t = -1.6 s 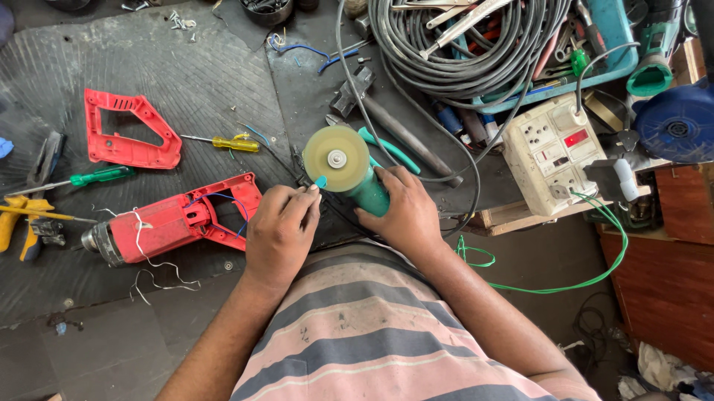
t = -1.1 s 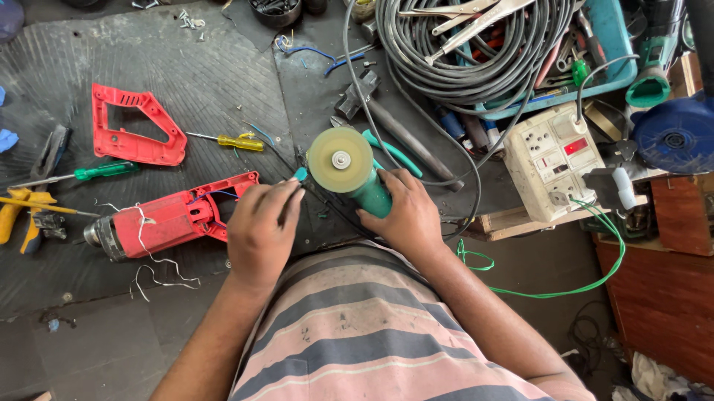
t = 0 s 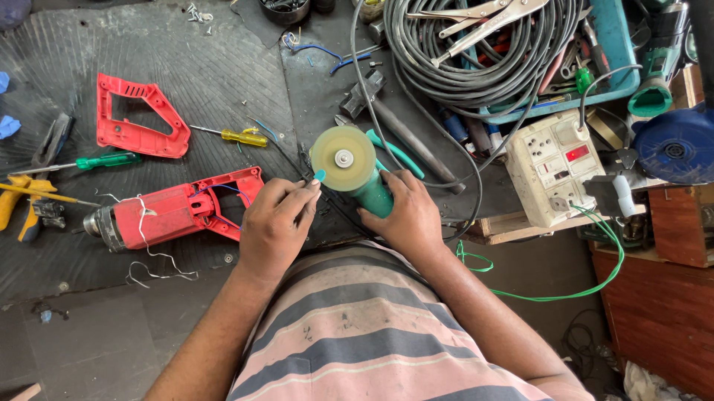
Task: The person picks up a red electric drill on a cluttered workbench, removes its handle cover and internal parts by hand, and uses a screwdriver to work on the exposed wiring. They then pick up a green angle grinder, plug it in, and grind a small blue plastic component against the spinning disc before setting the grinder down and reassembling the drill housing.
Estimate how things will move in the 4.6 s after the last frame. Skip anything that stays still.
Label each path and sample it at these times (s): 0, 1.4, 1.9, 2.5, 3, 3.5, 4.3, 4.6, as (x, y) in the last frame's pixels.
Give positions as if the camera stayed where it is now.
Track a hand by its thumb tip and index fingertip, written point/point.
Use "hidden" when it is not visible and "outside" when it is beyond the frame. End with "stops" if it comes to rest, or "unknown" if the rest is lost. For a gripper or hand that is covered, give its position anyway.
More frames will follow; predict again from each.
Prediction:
small teal and black trigger switch: (317, 178) (323, 183) (290, 180) (333, 237) (326, 263) (272, 273) (156, 310) (149, 319)
left hand: (317, 196)/(314, 188) (322, 196)/(319, 194) (287, 196)/(281, 177) (317, 245)/(327, 234) (313, 260)/(321, 249) (262, 272)/(281, 266) (132, 327)/(129, 319) (117, 333)/(116, 321)
right hand: (362, 214)/(383, 172) (363, 214)/(382, 174) (360, 210)/(389, 187) (340, 244)/(334, 223) (317, 239)/(336, 243) (278, 288)/(260, 260) (168, 337)/(172, 306) (166, 340)/(168, 310)

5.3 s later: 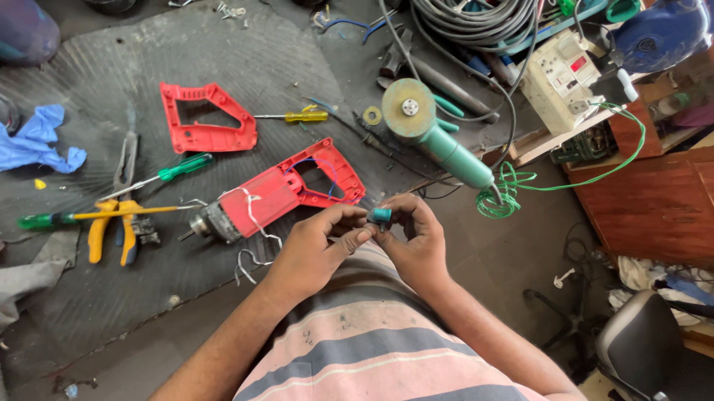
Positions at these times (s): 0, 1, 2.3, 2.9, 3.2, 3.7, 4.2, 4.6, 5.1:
green angle grinder: (433, 136) (427, 126) (419, 126) (421, 126) stops
small teal and black trigger switch: (379, 217) (403, 139) (388, 116) (386, 125) (389, 127) (396, 127) (371, 134) (384, 127) (395, 122)
left hand: (365, 232)/(362, 217) (404, 150)/(396, 132) (388, 138)/(402, 116) (384, 144)/(399, 124) (382, 145)/(400, 122) (396, 141)/(399, 118) (369, 137)/(369, 132) (387, 139)/(379, 116) (395, 138)/(391, 129)
right hand: (367, 232)/(381, 211) (440, 156)/(451, 127) (428, 154)/(433, 110) stops

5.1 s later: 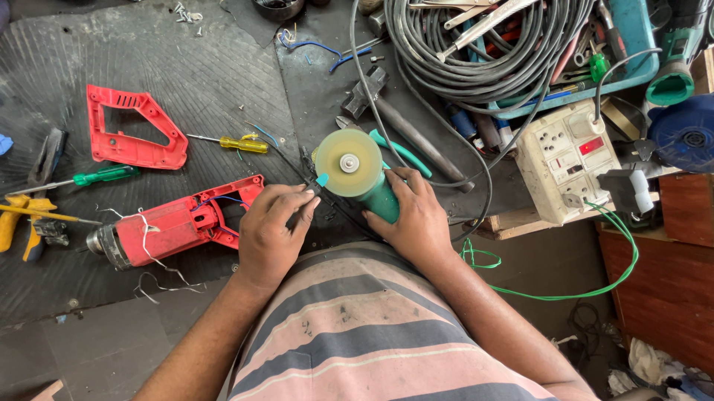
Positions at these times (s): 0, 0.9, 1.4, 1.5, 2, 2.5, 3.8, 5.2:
small teal and black trigger switch: (318, 184) (324, 187) (317, 178) (318, 180) (323, 186) (317, 182) (306, 256) (302, 240)
left hand: (316, 202)/(307, 193) (316, 207)/(320, 198) (315, 193)/(309, 177) (315, 196)/(311, 180) (314, 211)/(327, 193) (310, 196)/(309, 186) (296, 272)/(302, 248) (210, 198)/(204, 196)

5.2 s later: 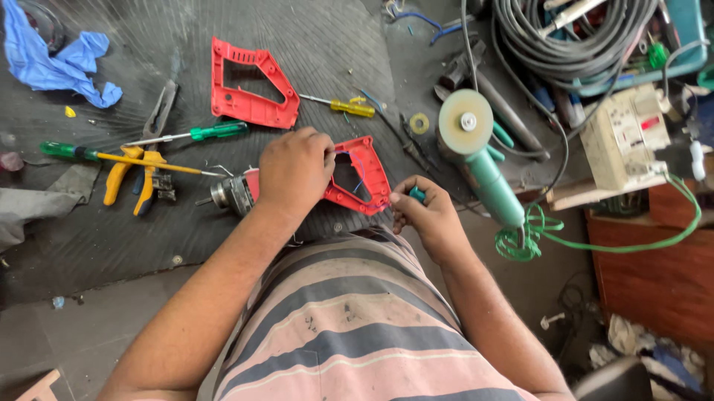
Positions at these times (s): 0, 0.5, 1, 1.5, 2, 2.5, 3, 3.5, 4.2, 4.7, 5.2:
small teal and black trigger switch: (417, 196) (372, 156) (372, 150) (374, 153) (375, 156) (377, 158) (352, 155) (353, 155) (353, 155) (354, 154) (359, 156)
left hand: (331, 155)/(327, 152) (334, 159)/(324, 156) (331, 178)/(323, 154) (330, 176)/(324, 149) (332, 185)/(337, 147) (340, 163)/(337, 134) (339, 168)/(341, 140) (340, 174)/(343, 150) (343, 171)/(339, 145) (341, 173)/(342, 145) (350, 168)/(345, 149)
right hand: (392, 198)/(392, 194) (358, 160)/(364, 154) (355, 153)/(366, 152) (365, 164)/(356, 148) (364, 156)/(365, 143) (384, 173)/(376, 140) (377, 167)/(358, 145) (378, 169)/(358, 148) (375, 168)/(357, 146) (372, 168)/(357, 146) (370, 170)/(372, 137)

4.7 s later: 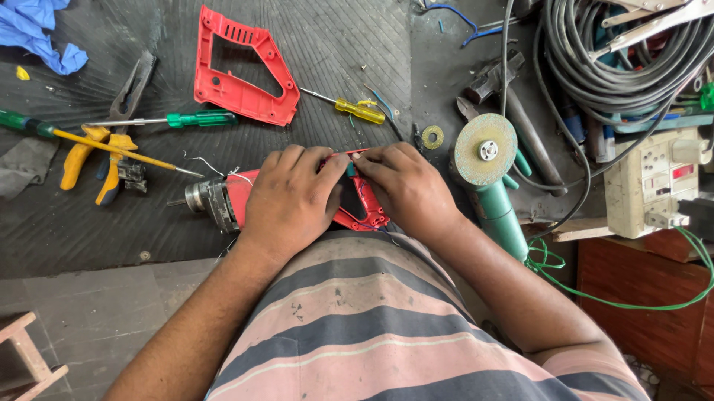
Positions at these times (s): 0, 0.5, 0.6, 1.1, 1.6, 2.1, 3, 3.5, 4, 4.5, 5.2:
small teal and black trigger switch: (354, 169) (359, 169) (358, 171) (358, 173) (359, 177) (362, 173) (364, 172) (360, 178) (361, 175) (358, 172) (366, 178)
left hand: (336, 190)/(340, 159) (347, 184)/(343, 164) (346, 184)/(342, 164) (348, 182)/(344, 156) (345, 179)/(343, 153) (342, 180)/(343, 156) (339, 180)/(345, 159) (345, 174)/(334, 142) (351, 172)/(334, 162) (332, 167)/(335, 150) (310, 169)/(304, 147)
right hand: (372, 186)/(358, 161) (369, 184)/(377, 145) (370, 183)/(373, 151) (371, 186)/(372, 159) (374, 193)/(374, 172) (374, 192)/(372, 180) (369, 192)/(371, 179) (373, 176)/(369, 164) (364, 166)/(364, 160) (373, 153)/(370, 146) (366, 185)/(363, 161)

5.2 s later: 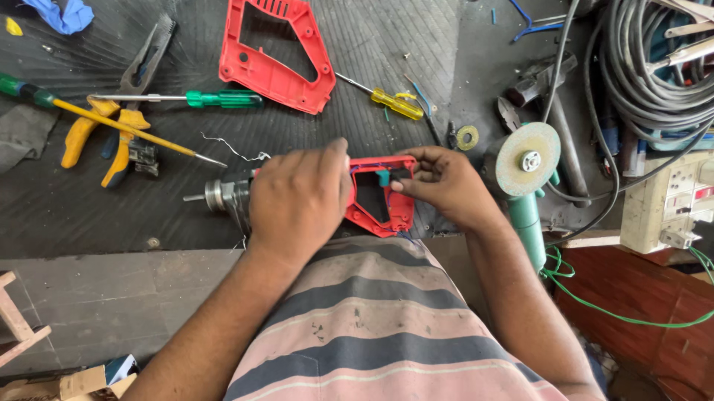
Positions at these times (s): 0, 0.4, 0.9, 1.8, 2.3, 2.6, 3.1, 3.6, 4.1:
small teal and black trigger switch: (394, 176) (395, 195) (388, 198) (387, 212) (383, 196) (384, 193) (384, 194) (389, 188) (392, 171)
red electric drill body: (310, 195) (308, 207) (304, 212) (300, 215) (302, 207) (302, 206) (304, 205) (308, 201) (311, 183)
left hand: (343, 166)/(339, 142) (344, 185)/(342, 161) (358, 213)/(339, 174) (380, 218)/(357, 204) (335, 199)/(336, 178) (334, 206)/(336, 184) (332, 208)/(336, 185) (313, 242)/(323, 168) (269, 111)/(268, 85)
right hand: (394, 184)/(392, 157) (399, 205)/(402, 178) (394, 205)/(387, 181) (392, 201)/(383, 203) (360, 198)/(391, 180) (367, 191)/(391, 181) (365, 196)/(385, 181) (416, 172)/(397, 153) (447, 181)/(449, 164)

